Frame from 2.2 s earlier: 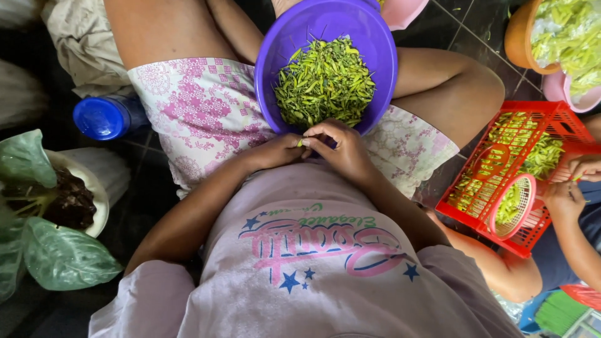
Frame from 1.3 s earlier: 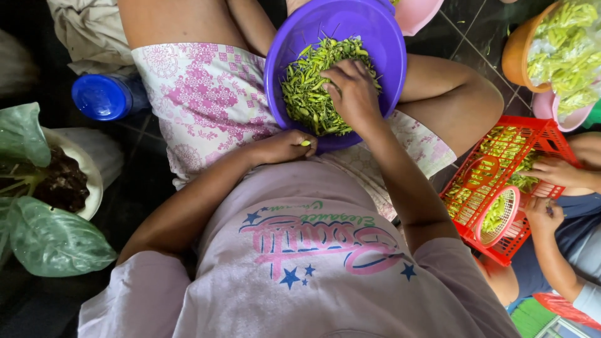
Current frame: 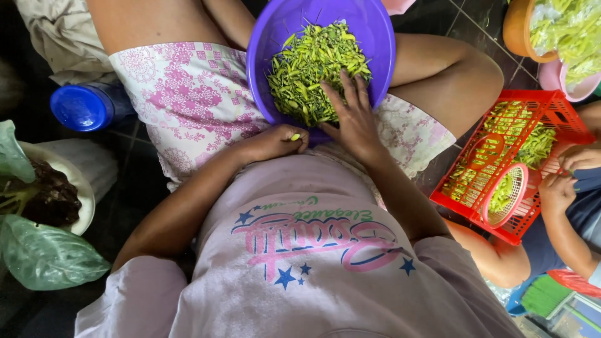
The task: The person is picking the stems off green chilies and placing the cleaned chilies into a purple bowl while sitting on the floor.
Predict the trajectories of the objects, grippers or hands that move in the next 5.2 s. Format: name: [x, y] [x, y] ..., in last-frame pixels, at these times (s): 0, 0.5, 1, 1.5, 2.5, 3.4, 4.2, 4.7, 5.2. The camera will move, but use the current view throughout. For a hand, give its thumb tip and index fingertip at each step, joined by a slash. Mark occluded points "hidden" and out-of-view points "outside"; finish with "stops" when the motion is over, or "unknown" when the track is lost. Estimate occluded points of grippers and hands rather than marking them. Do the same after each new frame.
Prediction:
green chili: hidden hidden hidden hidden hidden hidden [321, 121] [300, 138] [298, 142]
right hand: [323, 123]/[323, 84] [333, 57]/[342, 43] [330, 105]/[332, 93] [334, 90]/[329, 82] [302, 142]/[298, 128] [355, 85]/[353, 75] [331, 117]/[329, 112] [305, 138]/[306, 135] [357, 83]/[368, 59]

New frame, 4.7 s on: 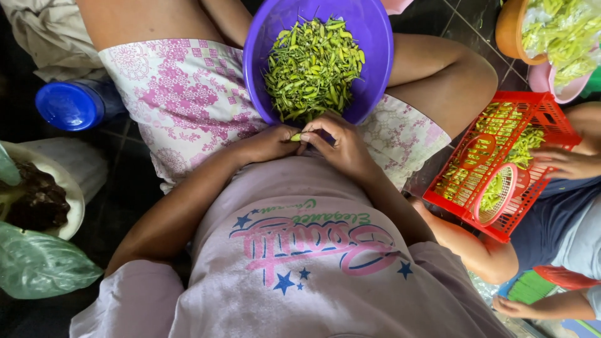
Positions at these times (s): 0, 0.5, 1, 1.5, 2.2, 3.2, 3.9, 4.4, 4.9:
green chili: hidden hidden [331, 106] [300, 137] [303, 140] [303, 138] hidden hidden hidden
green chili: hidden hidden hidden hidden hidden [322, 113] [305, 136] stops
right hand: [302, 137]/[304, 134] [355, 82]/[366, 57] [330, 110]/[334, 98] [306, 137]/[308, 130] [341, 95]/[332, 90] [332, 110]/[336, 102] [309, 143]/[311, 134] [310, 143]/[311, 136] [311, 137]/[314, 136]

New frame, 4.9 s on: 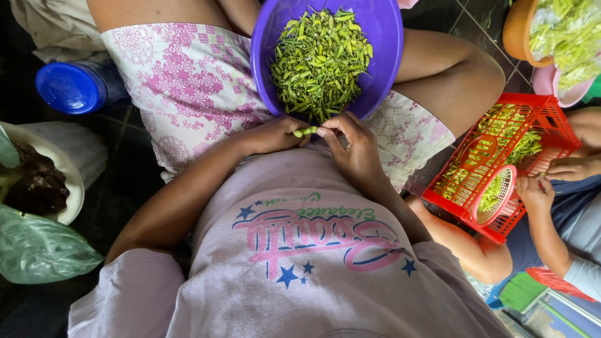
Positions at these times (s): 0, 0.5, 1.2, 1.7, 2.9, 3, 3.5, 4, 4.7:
green chili: [298, 133] [299, 133] [316, 115] hidden hidden hidden hidden hidden hidden
green chili: [310, 131] [310, 131] [324, 113] hidden hidden hidden hidden hidden hidden
right hand: [318, 129]/[322, 129] [327, 130]/[322, 130] [319, 120]/[315, 111] [357, 26]/[353, 21] [307, 35]/[307, 33] [294, 24]/[297, 15] [305, 24]/[301, 30] [374, 41]/[382, 50] [357, 115]/[350, 113]

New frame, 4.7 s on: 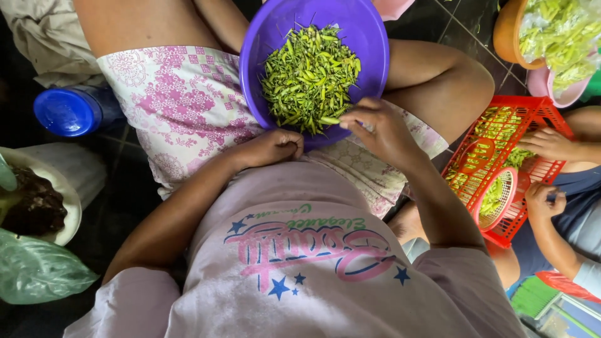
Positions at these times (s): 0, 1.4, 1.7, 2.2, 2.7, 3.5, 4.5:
green chili: [330, 120] [296, 144] [295, 148] [294, 143] [295, 141] hidden hidden
green chili: hidden hidden hidden hidden [309, 127] [294, 140] hidden
right hand: [347, 125]/[339, 123] [309, 143]/[307, 142] [306, 150]/[303, 148] [315, 78]/[317, 71] [317, 130]/[309, 125] [294, 146]/[292, 137] [351, 111]/[345, 97]

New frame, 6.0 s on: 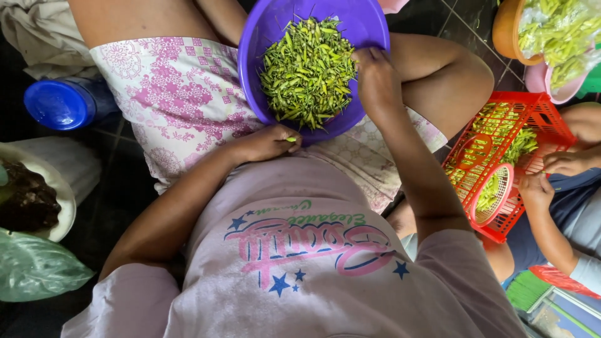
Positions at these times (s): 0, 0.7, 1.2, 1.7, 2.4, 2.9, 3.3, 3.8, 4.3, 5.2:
green chili: hidden [311, 129] [366, 52] hidden hidden hidden hidden hidden hidden hidden
left hand: [290, 147]/[287, 154] [294, 144]/[289, 154] [293, 145]/[291, 155] [295, 146]/[296, 151] [298, 148]/[304, 145] stops
right hand: [363, 66]/[355, 56] [314, 125]/[309, 115] [369, 50]/[377, 44] [294, 129]/[291, 126] [296, 134]/[297, 140] [294, 135]/[297, 130] [295, 134]/[294, 132] [306, 126]/[305, 105] [410, 5]/outside [305, 129]/[295, 124]

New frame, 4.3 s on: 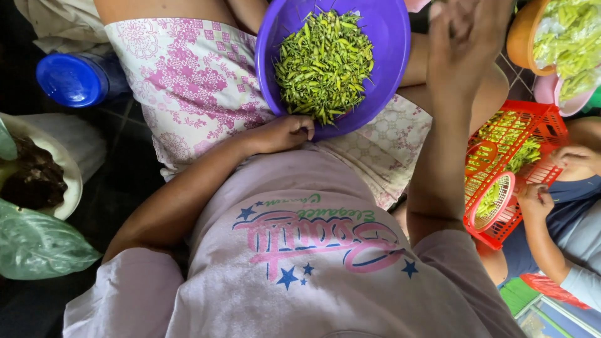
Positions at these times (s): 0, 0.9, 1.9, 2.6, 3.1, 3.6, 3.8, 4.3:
green chili: hidden hidden hidden hidden hidden [328, 111] [305, 130] [304, 131]
left hand: [304, 137]/[310, 140] [302, 141]/[308, 139] [299, 141]/[295, 150] [300, 144]/[298, 153] [302, 144]/[299, 152] [303, 142]/[304, 152] [303, 144]/[302, 151] [300, 140]/[297, 150]
right hand: [437, 8]/outside [319, 125]/[309, 119] [359, 98]/[350, 89] [385, 50]/[411, 6] [310, 115]/[303, 86] [328, 116]/[328, 97] [311, 133]/[309, 127] [306, 132]/[307, 128]

